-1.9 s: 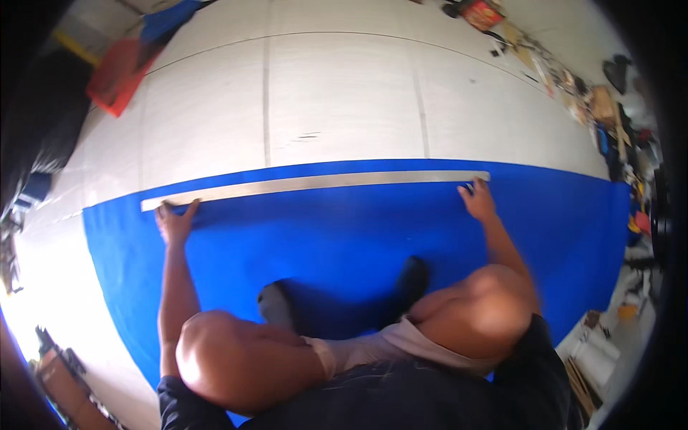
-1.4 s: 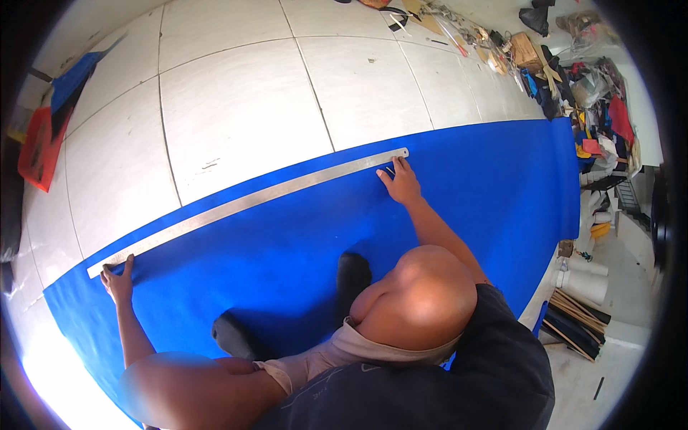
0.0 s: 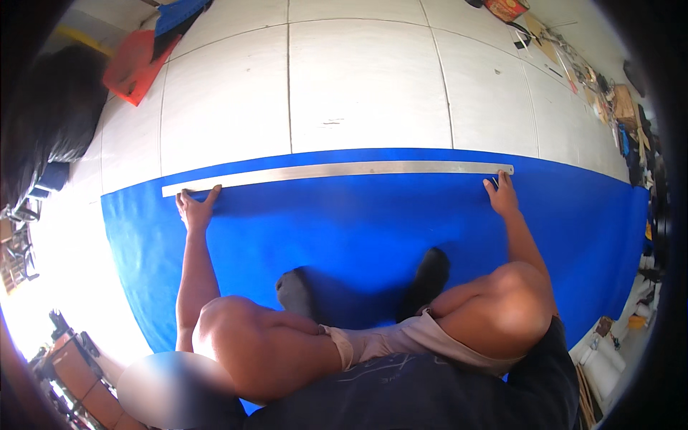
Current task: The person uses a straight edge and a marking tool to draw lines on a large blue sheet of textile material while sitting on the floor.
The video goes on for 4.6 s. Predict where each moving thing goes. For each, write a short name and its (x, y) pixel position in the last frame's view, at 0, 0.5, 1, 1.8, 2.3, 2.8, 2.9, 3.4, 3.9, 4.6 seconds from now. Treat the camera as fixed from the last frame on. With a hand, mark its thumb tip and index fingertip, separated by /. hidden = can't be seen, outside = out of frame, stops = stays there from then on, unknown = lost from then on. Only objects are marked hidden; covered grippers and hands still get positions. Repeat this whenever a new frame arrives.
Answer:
left hand: (219, 189)/(181, 191) (220, 189)/(181, 193) (221, 189)/(179, 192) (209, 191)/(173, 190) (208, 191)/(177, 190) (206, 192)/(173, 191) (209, 192)/(175, 190) (202, 187)/(177, 191) (212, 192)/(172, 191) (218, 191)/(177, 191)

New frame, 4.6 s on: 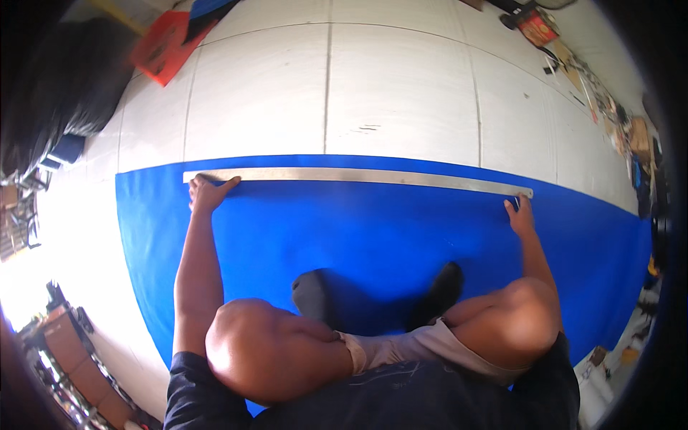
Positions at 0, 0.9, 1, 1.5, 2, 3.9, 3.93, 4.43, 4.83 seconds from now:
long metal ruler: (365, 176) (275, 178) (260, 181) (193, 179) (286, 175) (376, 202) (376, 202) (364, 192) (341, 182)
thin marking pen: (516, 203) (225, 145) (211, 153) (196, 165) (229, 168) (541, 197) (541, 197) (478, 185) (354, 170)
left hand: (239, 182)/(197, 177) (250, 183)/(201, 180) (249, 182)/(201, 179) (239, 172)/(200, 171) (247, 180)/(201, 177) (222, 193)/(184, 184) (222, 192)/(184, 184) (229, 189)/(191, 183) (238, 186)/(191, 181)
right hand: (506, 201)/(520, 192) (218, 150)/(220, 149) (204, 159)/(207, 157) (190, 169)/(193, 168) (230, 170)/(229, 167) (535, 192)/(533, 193) (535, 192)/(533, 192) (475, 185)/(474, 180) (357, 176)/(350, 174)

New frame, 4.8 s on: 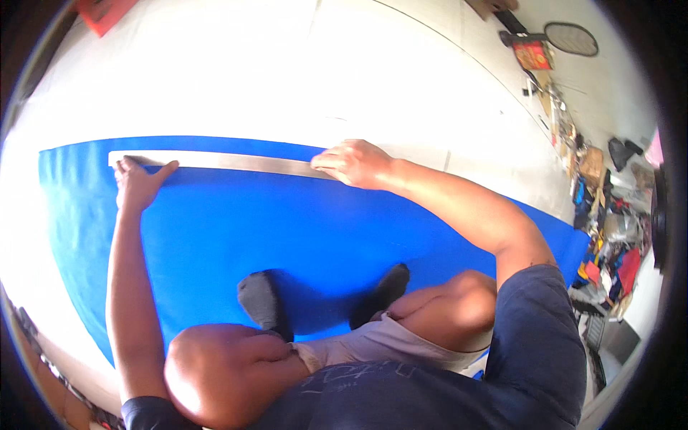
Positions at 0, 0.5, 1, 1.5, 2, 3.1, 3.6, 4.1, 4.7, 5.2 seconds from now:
long metal ruler: (296, 168) (311, 168) (307, 168) (322, 173) (290, 183) (177, 167) (174, 147) (165, 151) (151, 152) (151, 153)
thin marking pen: (320, 163) (128, 152) (431, 125) (441, 193) hidden hidden hidden hidden hidden hidden
left hand: (177, 167)/(122, 158) (186, 171)/(129, 159) (189, 168)/(131, 158) (158, 181)/(120, 167) (63, 272)/(53, 263) (103, 170)/(80, 170) (99, 160)/(79, 163) (98, 162)/(77, 166) (71, 158)/(53, 160) (74, 162)/(55, 160)
right hand: (323, 171)/(315, 167) (129, 149)/(132, 149) (435, 143)/(435, 146) (421, 209)/(433, 194) (352, 217)/(364, 194) (350, 207)/(368, 178) (392, 206)/(409, 189) (371, 216)/(387, 197) (354, 222)/(370, 186) (357, 220)/(372, 184)

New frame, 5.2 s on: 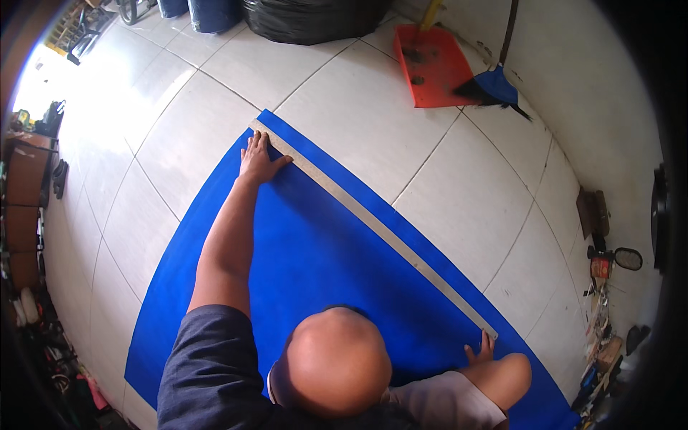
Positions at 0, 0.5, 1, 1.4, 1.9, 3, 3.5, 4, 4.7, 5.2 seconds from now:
long metal ruler: (385, 232) (389, 237) (397, 246) (398, 244) (396, 242) (398, 247) (399, 247) (400, 243) (386, 232) (386, 226)
left hand: (290, 161)/(262, 133) (285, 158)/(257, 130) (283, 160)/(254, 127) (280, 158)/(252, 126) (278, 158)/(251, 126) (276, 156)/(250, 126) (274, 152)/(252, 129) (282, 157)/(250, 125) unknown

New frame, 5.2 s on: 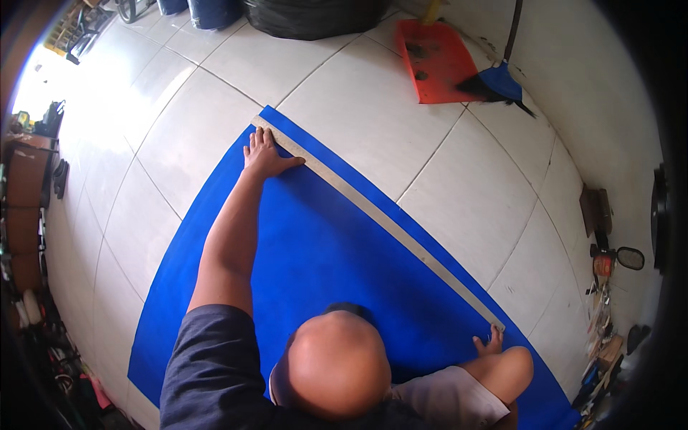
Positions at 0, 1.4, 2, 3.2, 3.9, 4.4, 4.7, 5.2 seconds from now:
long metal ruler: (387, 224) (353, 201) (399, 241) (403, 252) (410, 246) (372, 254) (378, 252) (394, 255)
thin marking pen: hidden (274, 116) (418, 247) (347, 200) (457, 291) (500, 329) (512, 331) (519, 327)
left hand: (300, 164)/(262, 130) (305, 169)/(269, 135) (296, 166)/(261, 131) (292, 171)/(259, 138) (304, 169)/(267, 133) (266, 157)/(248, 138) (267, 152)/(248, 122) (276, 166)/(257, 153)
right hand: (474, 340)/(494, 324) (267, 116)/(269, 116) (420, 252)/(418, 245) (351, 204)/(351, 199) (352, 187)/(349, 184) (499, 323)/(494, 322) (502, 326)/(504, 324) (434, 298)/(443, 292)

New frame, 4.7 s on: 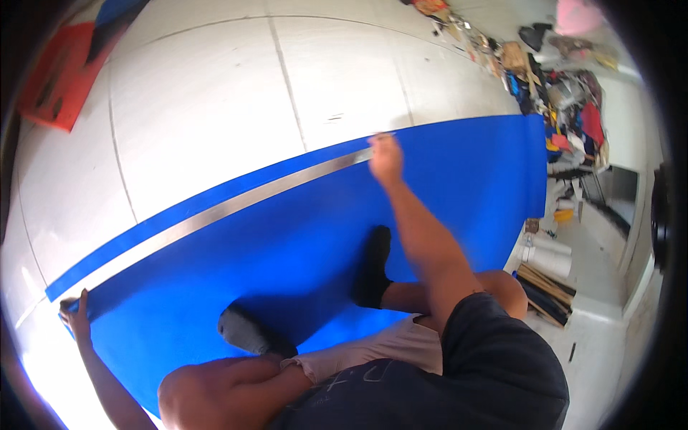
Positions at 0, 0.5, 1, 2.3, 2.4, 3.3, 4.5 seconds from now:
long metal ruler: (213, 214) (213, 213) (222, 244) (256, 244) (253, 247) (451, 217) (518, 280)
thin marking pen: (385, 135) (386, 129) (388, 122) hidden hidden hidden hidden
left hand: (83, 296)/(59, 299) (95, 293)/(84, 301) (197, 316)/(182, 316) (170, 366)/(166, 365) (170, 384)/(167, 384) (500, 421)/(483, 424) outside
right hand: (369, 143)/(370, 137) (273, 209)/(274, 192) (383, 135)/(387, 124) (329, 212)/(329, 199) (326, 212)/(325, 199) (511, 227)/(509, 209) (522, 324)/(522, 319)

